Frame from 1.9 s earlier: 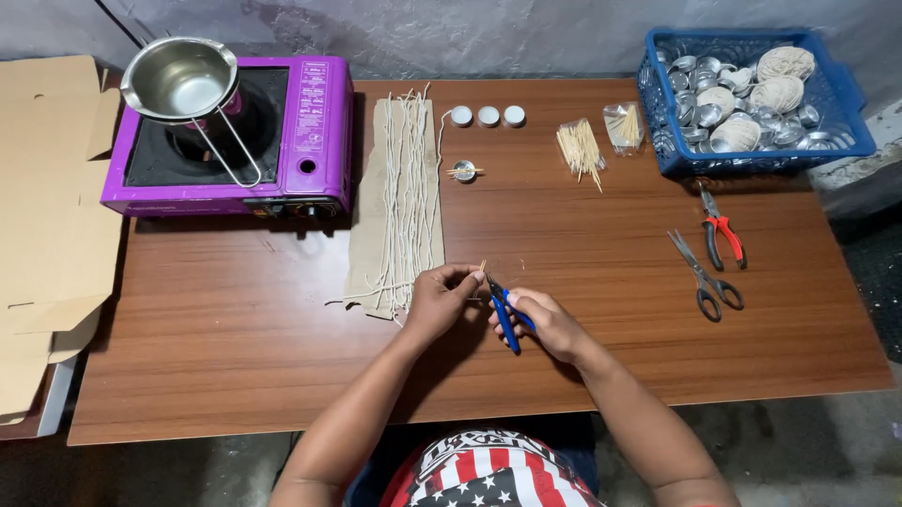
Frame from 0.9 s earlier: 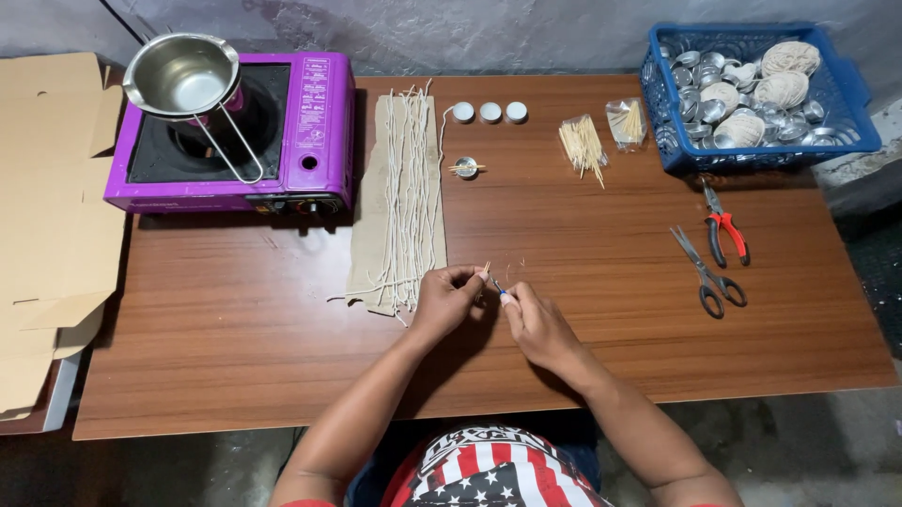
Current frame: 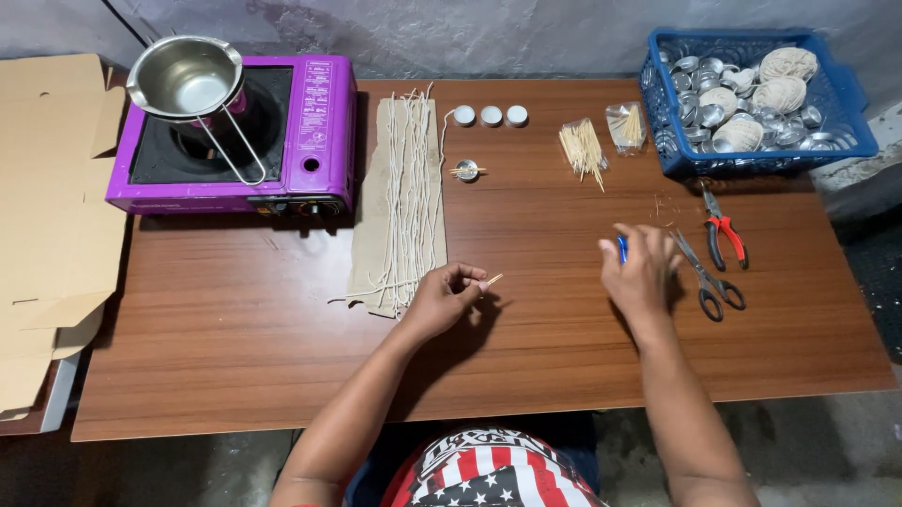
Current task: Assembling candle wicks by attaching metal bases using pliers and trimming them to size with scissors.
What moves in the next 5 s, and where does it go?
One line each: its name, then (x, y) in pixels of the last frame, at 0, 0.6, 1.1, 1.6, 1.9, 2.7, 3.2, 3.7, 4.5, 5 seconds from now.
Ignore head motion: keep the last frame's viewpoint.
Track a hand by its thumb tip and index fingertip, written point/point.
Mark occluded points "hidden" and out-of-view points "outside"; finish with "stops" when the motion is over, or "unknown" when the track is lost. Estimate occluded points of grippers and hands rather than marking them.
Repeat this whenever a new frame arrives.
small bundle of toothpicks: (489, 282) (491, 292) (490, 296) (488, 298) (488, 299) (492, 299) (488, 306) (487, 306) (492, 285) (487, 277)
left hand: (486, 292)/(487, 280) (485, 300)/(487, 296) (482, 297)/(483, 297) (482, 298)/(484, 298) (482, 301)/(486, 299) (484, 303)/(490, 303) (481, 306)/(482, 311) (479, 307)/(481, 306) (483, 289)/(488, 282) (479, 283)/(478, 278)
right hand: (605, 246)/(618, 226) (503, 294)/(500, 292) (503, 299)/(500, 295) (499, 302)/(498, 300) (497, 303)/(496, 300) (497, 307)/(497, 300) (495, 312)/(496, 304) (493, 311)/(493, 305) (710, 224)/(720, 238) (727, 226)/(726, 233)

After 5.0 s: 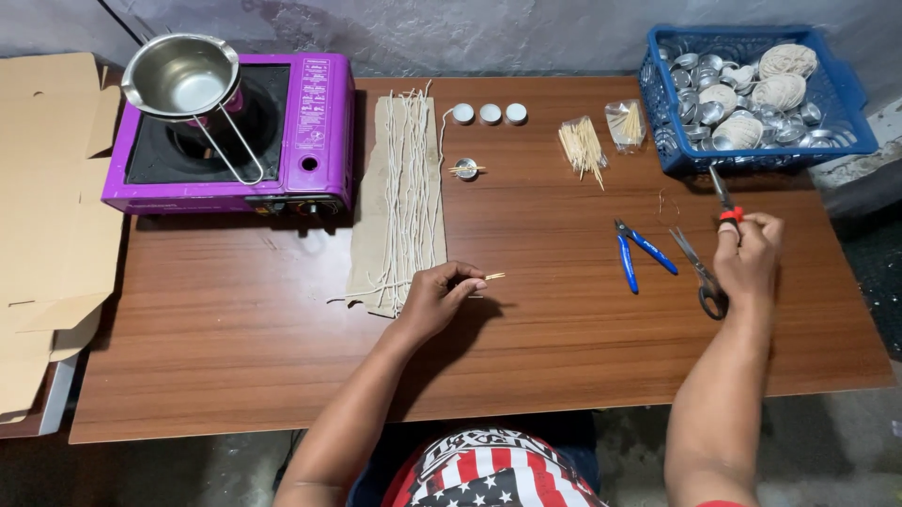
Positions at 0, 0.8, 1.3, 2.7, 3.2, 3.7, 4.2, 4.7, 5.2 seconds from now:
red and black needle-nose pliers: (731, 217) (529, 286) (529, 285) (528, 287) stops
right hand: (730, 227)/(728, 234) (526, 315)/(531, 299) (527, 310)/(532, 298) (524, 316)/(527, 304) (523, 318)/(529, 306) stops

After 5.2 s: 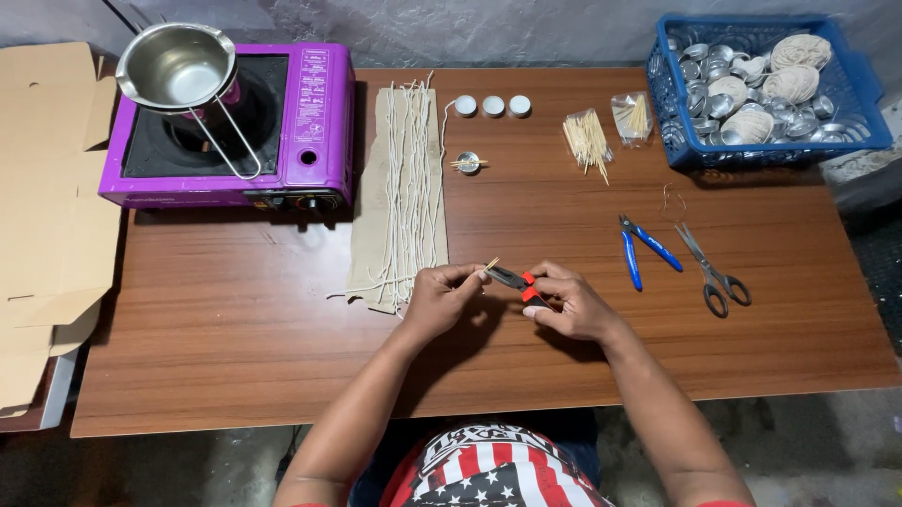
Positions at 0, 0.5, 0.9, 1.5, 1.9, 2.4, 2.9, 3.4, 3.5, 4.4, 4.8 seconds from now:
red and black needle-nose pliers: (528, 287) (529, 285) (535, 293) (531, 306) (532, 309) (532, 310) (531, 295) (528, 294) (526, 291) (524, 282) (521, 289)
small bundle of toothpicks: (488, 268) (489, 265) (491, 283) (493, 308) (494, 313) (492, 316) (494, 280) (493, 270) (492, 269) (485, 264) (484, 264)
left hand: (485, 275)/(488, 266) (487, 276)/(488, 270) (486, 288)/(489, 289) (486, 314)/(486, 315) (487, 318)/(487, 319) (486, 320)/(487, 319) (489, 284)/(492, 281) (490, 279)/(491, 271) (487, 278)/(489, 271) (479, 267)/(481, 264) (479, 269)/(482, 263)

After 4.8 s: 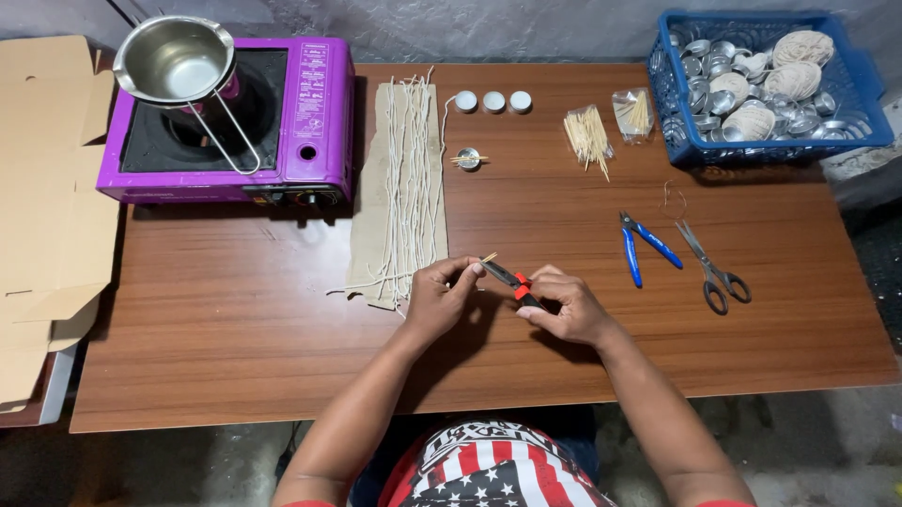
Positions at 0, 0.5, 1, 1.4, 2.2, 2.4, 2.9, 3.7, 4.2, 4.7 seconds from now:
red and black needle-nose pliers: (521, 286) (522, 284) (523, 283) (521, 283) (521, 283) (523, 284) (530, 294) (537, 301) (539, 310) (535, 310)
small bundle of toothpicks: (485, 261) (484, 261) (485, 263) (486, 265) (487, 265) (487, 267) (495, 272) (498, 296) (499, 306) (496, 307)
left hand: (480, 265)/(482, 260) (480, 266)/(482, 262) (481, 267)/(483, 264) (481, 269)/(483, 265) (481, 270)/(483, 265) (482, 271)/(485, 267) (487, 279)/(490, 278) (492, 301)/(495, 303) (494, 314)/(495, 313) (492, 315)/(493, 315)
right hand: (519, 312)/(531, 311) (517, 308)/(531, 307) (521, 309)/(533, 306) (519, 311)/(530, 306) (520, 312)/(530, 306) (522, 316)/(532, 308) (528, 323)/(541, 320) (538, 331)/(549, 323) (541, 343)/(554, 332) (537, 342)/(547, 329)

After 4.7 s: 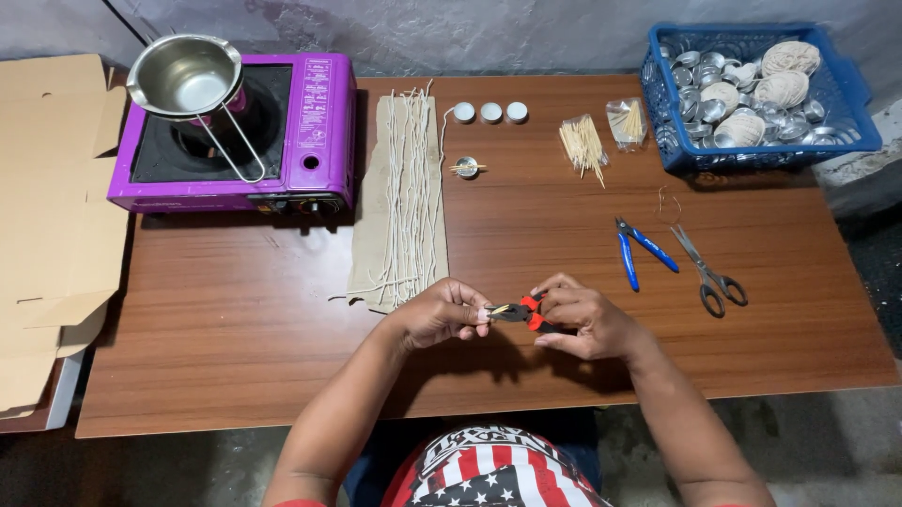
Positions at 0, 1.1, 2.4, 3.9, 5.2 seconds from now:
small bundle of toothpicks: (495, 311) (492, 308) (492, 309) (490, 309) (493, 270)
left hand: (491, 319)/(491, 319) (487, 315)/(488, 314) (487, 316)/(488, 316) (485, 315)/(486, 315) (487, 276)/(491, 274)
right hand: (534, 344)/(544, 332) (530, 340)/(540, 331) (530, 343)/(540, 333) (528, 345)/(538, 335) (522, 324)/(537, 326)

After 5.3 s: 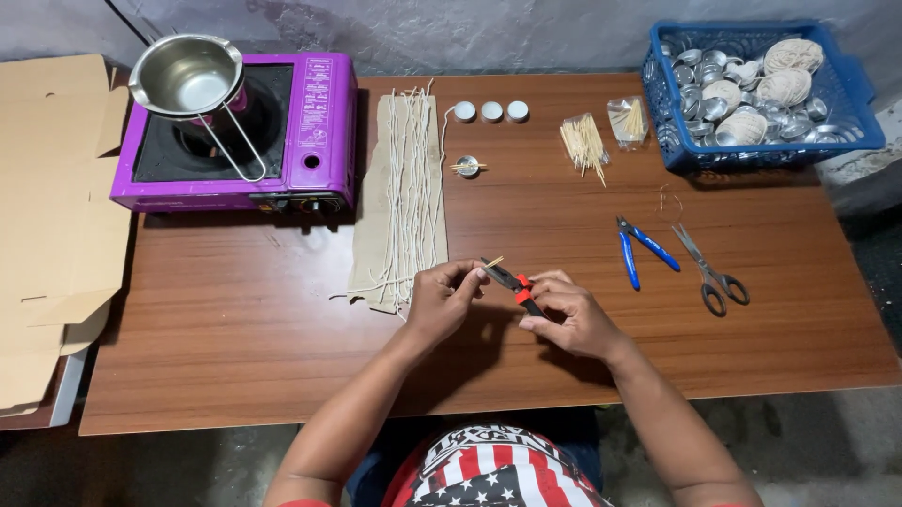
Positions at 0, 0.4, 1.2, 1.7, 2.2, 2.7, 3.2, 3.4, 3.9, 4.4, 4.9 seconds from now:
red and black needle-nose pliers: (523, 290) (523, 292) (529, 299) (534, 321) (532, 317) (532, 317) (528, 316) (528, 317) (528, 314) (527, 313) (543, 304)
small bundle of toothpicks: (490, 265) (491, 265) (493, 275) (500, 314) (494, 310) (490, 315) (489, 317) (489, 315) (487, 314) (487, 314) (484, 305)
left hand: (483, 272)/(489, 269) (486, 270)/(490, 268) (488, 281)/(490, 279) (493, 321)/(494, 321) (487, 321)/(489, 319) (481, 323)/(484, 323) (482, 325)/(483, 324) (482, 324)/(484, 322) (480, 320)/(482, 319) (481, 320)/(483, 320) (479, 312)/(483, 311)
right hand: (519, 323)/(533, 319) (520, 320)/(535, 322) (526, 327)/(542, 327) (535, 354)/(548, 344) (533, 350)/(544, 341) (533, 349)/(542, 339) (533, 353)/(540, 339) (531, 350)/(538, 337) (531, 354)/(539, 338) (531, 351)/(538, 336) (546, 338)/(554, 327)

